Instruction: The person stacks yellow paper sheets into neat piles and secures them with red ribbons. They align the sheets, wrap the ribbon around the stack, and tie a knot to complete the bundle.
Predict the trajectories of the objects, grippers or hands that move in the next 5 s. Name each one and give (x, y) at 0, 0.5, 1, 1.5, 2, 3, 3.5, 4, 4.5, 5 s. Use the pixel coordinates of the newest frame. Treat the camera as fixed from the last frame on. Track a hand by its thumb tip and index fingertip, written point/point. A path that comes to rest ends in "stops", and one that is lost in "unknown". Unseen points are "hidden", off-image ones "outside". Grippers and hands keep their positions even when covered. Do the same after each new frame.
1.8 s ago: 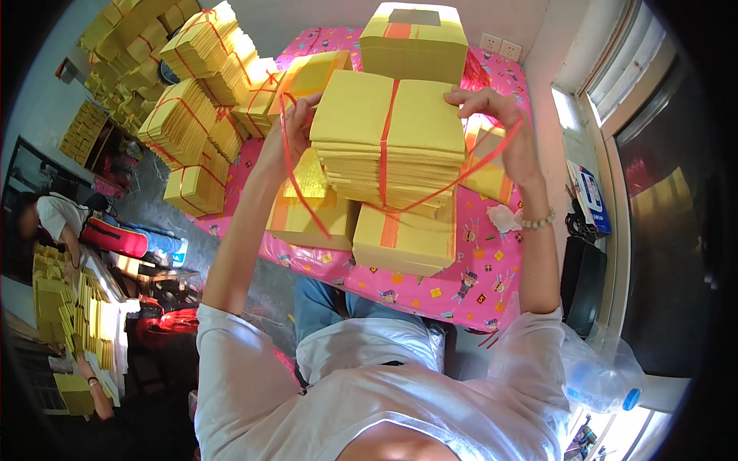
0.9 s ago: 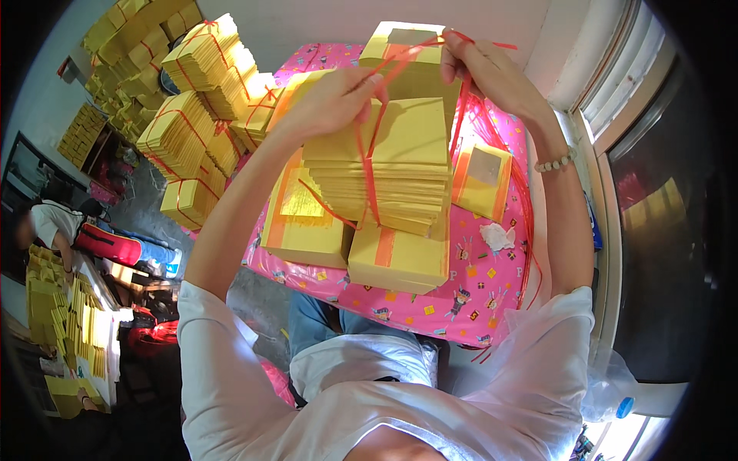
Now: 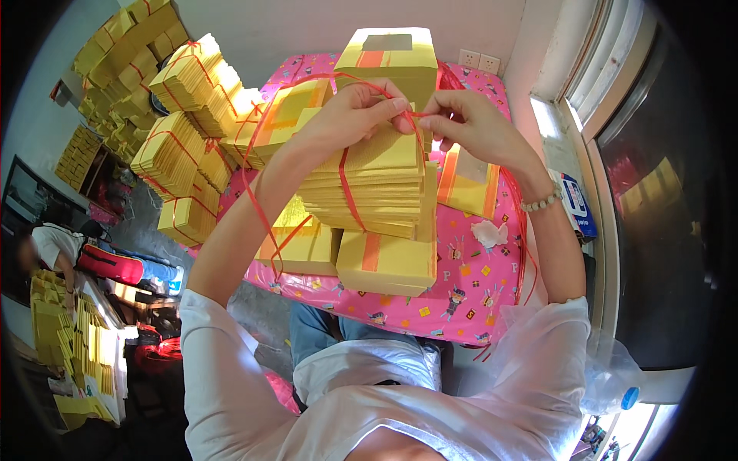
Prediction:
red ribbon: (398, 115) (393, 122) (402, 125) (401, 121) (407, 116) (400, 128) (382, 135) (393, 134) (415, 137) (400, 112)
left hand: (409, 103)/(403, 115) (405, 117)/(393, 116) (393, 120)/(403, 114) (400, 119)/(404, 112) (410, 120)/(409, 116) (391, 121)/(390, 124) (364, 132)/(361, 131) (405, 109)/(399, 121) (424, 118)/(418, 127) (433, 128)/(425, 139)
right hand: (422, 119)/(428, 122) (418, 132)/(424, 124) (420, 110)/(406, 120) (423, 105)/(439, 110) (437, 116)/(473, 123) (442, 117)/(466, 142) (446, 146)/(463, 164) (449, 143)/(466, 161) (435, 120)/(439, 130) (425, 95)/(422, 96)

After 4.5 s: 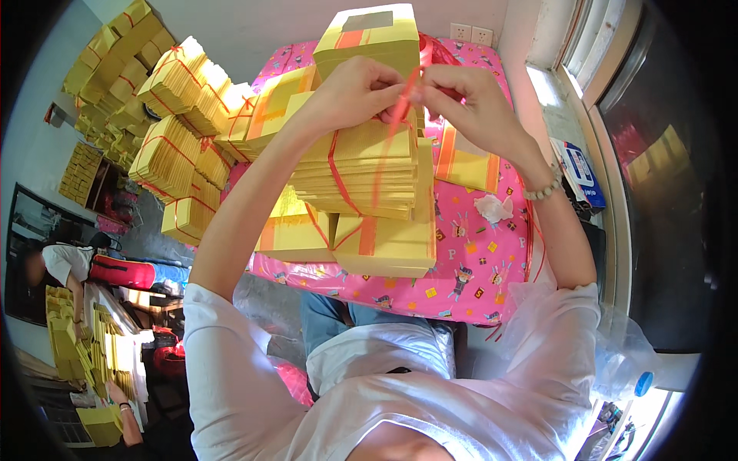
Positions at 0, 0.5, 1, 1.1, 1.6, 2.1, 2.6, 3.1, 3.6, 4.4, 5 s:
red ribbon: (399, 113) (381, 89) (381, 88) (393, 90) (394, 111) (392, 111) (392, 105) (392, 105) (398, 102) (398, 117) (356, 130)
left hand: (407, 93)/(403, 103) (417, 102)/(412, 114) (407, 101)/(408, 102) (408, 108)/(410, 104) (396, 110)/(393, 103) (382, 101)/(388, 100) (393, 96)/(394, 86) (390, 101)/(387, 93) (384, 105)/(385, 102) (378, 122)/(374, 124) (372, 116)/(371, 113)
right hand: (417, 93)/(423, 103) (404, 69)/(403, 71) (449, 141)/(459, 136) (456, 169)/(465, 162) (436, 354)/(443, 306) (404, 105)/(391, 96) (399, 106)/(390, 102) (406, 104)/(404, 92) (437, 98)/(441, 91) (445, 114)/(449, 109) (389, 152)/(376, 138)

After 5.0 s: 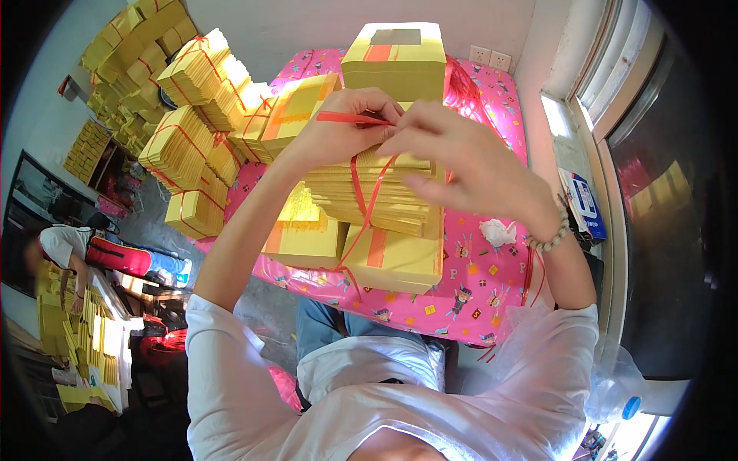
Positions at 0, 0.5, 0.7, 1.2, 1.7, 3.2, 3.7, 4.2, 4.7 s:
red ribbon: (381, 144) (415, 128) (416, 127) (416, 129) (414, 111) (406, 118) (406, 122) (401, 135) (395, 133)
left hand: (396, 132)/(395, 129) (416, 133)/(415, 128) (414, 117)/(407, 123) (409, 110)/(417, 103) (427, 130)/(413, 118) (400, 109)/(406, 99) (382, 115)/(387, 110) (373, 133)/(374, 136) (373, 133)/(383, 118)
right hand: (413, 170)/(401, 154) (418, 47)/(414, 56) (448, 61)/(443, 72) (451, 88)/(441, 97) (433, 73)/(426, 81) (415, 115)/(406, 119) (461, 117)/(462, 113) (467, 135)/(476, 149) (457, 150)/(463, 117)

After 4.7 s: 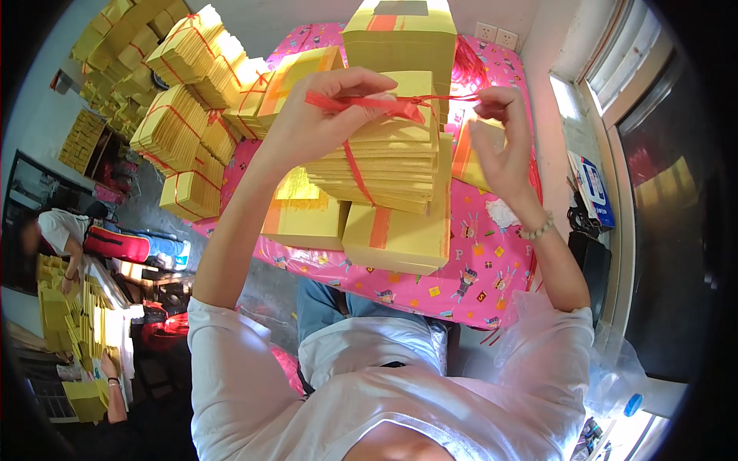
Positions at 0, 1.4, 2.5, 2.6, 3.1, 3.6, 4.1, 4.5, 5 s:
stack of folded yellow paper sheets: (371, 145) (412, 157) (394, 163) (394, 164) (397, 165) (397, 161) stops
red ribbon: (404, 106) (420, 149) (396, 160) stops
left hand: (380, 105)/(390, 90) (337, 130)/(346, 146) (341, 134)/(333, 129) (343, 134)/(333, 129) (348, 132)/(332, 122) (347, 93)/(353, 99) (334, 98)/(359, 99) (339, 103)/(357, 100) (327, 113)/(328, 110)
right hand: (470, 126)/(477, 92) (482, 117)/(452, 136) (463, 163)/(468, 132) (463, 164)/(468, 133) (462, 172)/(469, 132) (454, 118)/(458, 104) (456, 121)/(451, 105) (449, 108)/(443, 100) (464, 118)/(446, 113)

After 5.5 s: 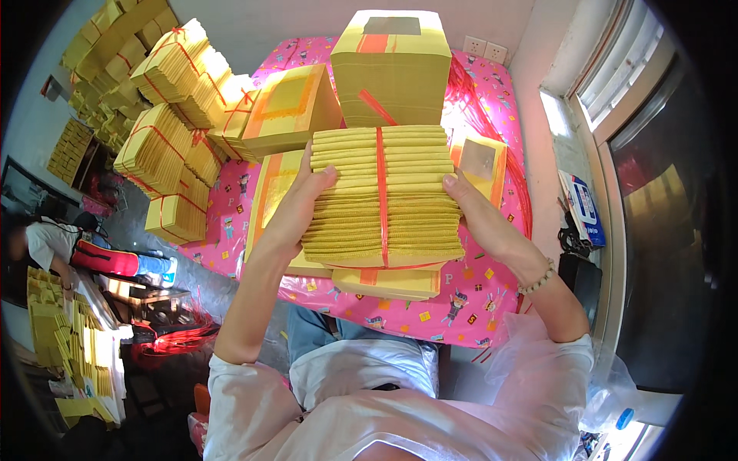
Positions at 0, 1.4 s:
stack of folded yellow paper sheets: (383, 196) (386, 166)
red ribbon: (382, 190) (388, 158)
left hand: (333, 167)/(315, 144) (257, 140)/(299, 108)
right hand: (447, 176)/(434, 163) (486, 146)/(436, 134)

